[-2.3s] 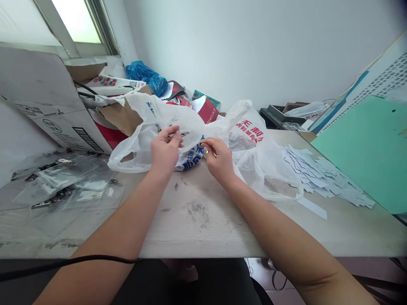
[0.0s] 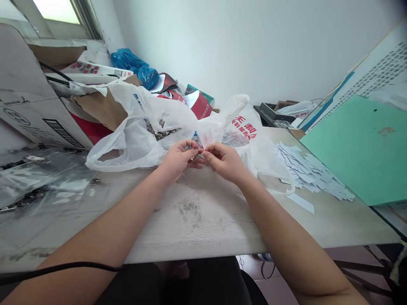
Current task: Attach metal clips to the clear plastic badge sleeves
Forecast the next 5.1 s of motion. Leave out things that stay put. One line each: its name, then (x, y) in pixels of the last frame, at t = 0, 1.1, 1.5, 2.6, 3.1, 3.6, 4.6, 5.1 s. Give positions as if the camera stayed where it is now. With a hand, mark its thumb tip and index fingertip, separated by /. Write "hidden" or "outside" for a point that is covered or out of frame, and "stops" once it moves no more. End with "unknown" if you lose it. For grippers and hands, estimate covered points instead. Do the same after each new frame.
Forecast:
clear plastic badge sleeve: (198, 156) (205, 160) (202, 150) (199, 150) (201, 149) (205, 152) (201, 154) (51, 171)
metal badge clip: (196, 156) (228, 140) (217, 149) (207, 150) (207, 154) (212, 160) (209, 155) (25, 156)
left hand: (204, 148)/(195, 149) (205, 149)/(199, 137) (203, 143)/(197, 139) (209, 150)/(205, 145) (211, 149)/(210, 148) (210, 157)/(216, 160) (206, 158)/(210, 149) (69, 152)/(69, 155)
right hand: (201, 154)/(204, 157) (239, 122)/(235, 133) (208, 150)/(211, 153) (205, 150)/(210, 152) (206, 158)/(213, 148) (206, 145)/(215, 151) (217, 138)/(214, 149) (190, 171)/(196, 178)

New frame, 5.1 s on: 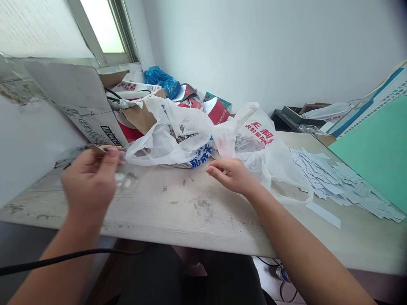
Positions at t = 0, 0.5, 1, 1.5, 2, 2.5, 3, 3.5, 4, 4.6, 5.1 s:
clear plastic badge sleeve: hidden hidden hidden hidden hidden hidden hidden (215, 160) (218, 165) (226, 168) (214, 156)
metal badge clip: hidden hidden hidden (195, 136) (221, 162) (219, 163) (218, 161) (211, 161) hidden hidden (242, 142)
left hand: (121, 149)/(119, 151) (164, 133)/(168, 134) (168, 136)/(167, 138) (201, 115)/(190, 118) (233, 154)/(220, 158) (232, 154)/(221, 158) (228, 154)/(219, 155) (219, 150)/(216, 149) (223, 159)/(225, 145) (222, 162)/(229, 144) (218, 151)/(219, 140)
right hand: (204, 169)/(209, 177) (206, 164)/(213, 176) (208, 161)/(219, 173) (248, 138)/(245, 134) (245, 147)/(245, 145) (245, 146)/(242, 147) (245, 143)/(242, 146) (214, 167)/(217, 172) (218, 150)/(225, 157) (228, 150)/(221, 155) (253, 128)/(246, 138)

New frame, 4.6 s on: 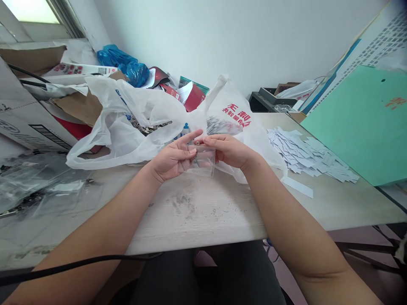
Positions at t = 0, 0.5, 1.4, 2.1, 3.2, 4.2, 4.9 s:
clear plastic badge sleeve: (202, 159) (188, 147) (180, 147) (180, 146) (179, 133) stops
metal badge clip: hidden (216, 128) (188, 144) (188, 146) stops
left hand: (197, 153)/(204, 132) (191, 142)/(192, 129) (184, 138)/(173, 128) (185, 137)/(175, 130) (187, 134)/(172, 128) stops
right hand: (200, 140)/(195, 145) (225, 110)/(221, 123) (184, 144)/(194, 142) (186, 144)/(196, 140) (185, 142)/(198, 140) (186, 146)/(198, 142) (185, 144)/(192, 148)

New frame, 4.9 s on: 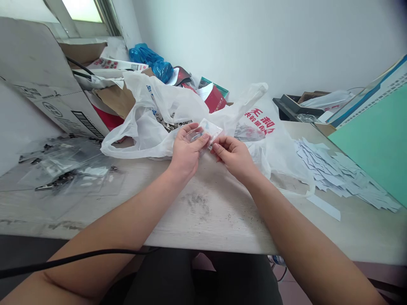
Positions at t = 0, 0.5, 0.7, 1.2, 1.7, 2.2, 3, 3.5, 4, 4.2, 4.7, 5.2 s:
clear plastic badge sleeve: (206, 132) (206, 133) (206, 133) (207, 132) (203, 130) (203, 132) (206, 132) (205, 132) (212, 134) (215, 137) (209, 137) (216, 140)
metal badge clip: (211, 147) (214, 147) (214, 147) (213, 146) (212, 145) (210, 146) (210, 146) (211, 145) (214, 146) (217, 143) (220, 142) (224, 145)
left hand: (210, 134)/(196, 128) (214, 135)/(198, 126) (217, 135)/(199, 125) (218, 135)/(201, 124) (207, 130)/(192, 124) (211, 132)/(196, 123) (215, 134)/(200, 123) (210, 134)/(202, 129) (219, 137)/(209, 132) (218, 131)/(213, 135) (211, 131)/(204, 135) (226, 144)/(221, 139)
right hand: (208, 143)/(213, 148) (210, 144)/(215, 150) (210, 144)/(216, 151) (211, 143)/(216, 151) (207, 144)/(213, 149) (207, 143)/(213, 150) (211, 141)/(214, 149) (211, 142)/(220, 144) (214, 141)/(225, 143) (218, 137)/(229, 141) (214, 142)/(223, 138) (215, 148)/(225, 142)

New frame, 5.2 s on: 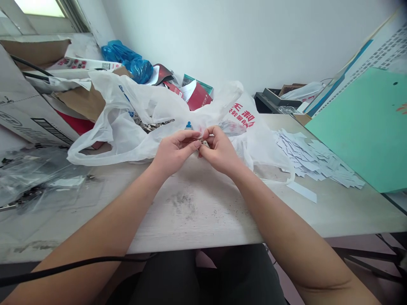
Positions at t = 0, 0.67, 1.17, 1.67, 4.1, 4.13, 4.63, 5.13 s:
metal badge clip: hidden hidden hidden hidden (190, 149) (189, 150) (264, 122) (271, 114)
left hand: (205, 142)/(201, 137) (200, 141)/(204, 139) (200, 142)/(204, 142) (201, 145)/(202, 139) (85, 102)/(111, 116) (120, 114)/(133, 122) (234, 144)/(238, 145) unknown
right hand: (196, 146)/(205, 140) (196, 132)/(210, 135) (195, 133)/(209, 135) (199, 133)/(211, 132) (193, 130)/(198, 133) (192, 133)/(197, 135) (275, 97)/(277, 106) (266, 101)/(265, 108)

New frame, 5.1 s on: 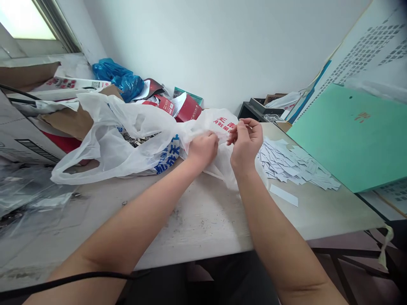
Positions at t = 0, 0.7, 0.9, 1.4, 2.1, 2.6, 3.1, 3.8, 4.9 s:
metal badge clip: (248, 129) (194, 153) (192, 157) (188, 158) (187, 162) (184, 155) (184, 153) (187, 157) (187, 164)
clear plastic badge sleeve: hidden (180, 146) (181, 147) (182, 148) (177, 151) (180, 156) (180, 156) (184, 158) (185, 165)
right hand: (241, 118)/(243, 123) (189, 148)/(192, 149) (188, 152)/(194, 151) (184, 152)/(198, 148) (181, 152)/(190, 151) (180, 152)/(188, 156) (179, 149)/(189, 156) (180, 153)/(190, 159) (178, 161)/(191, 168)

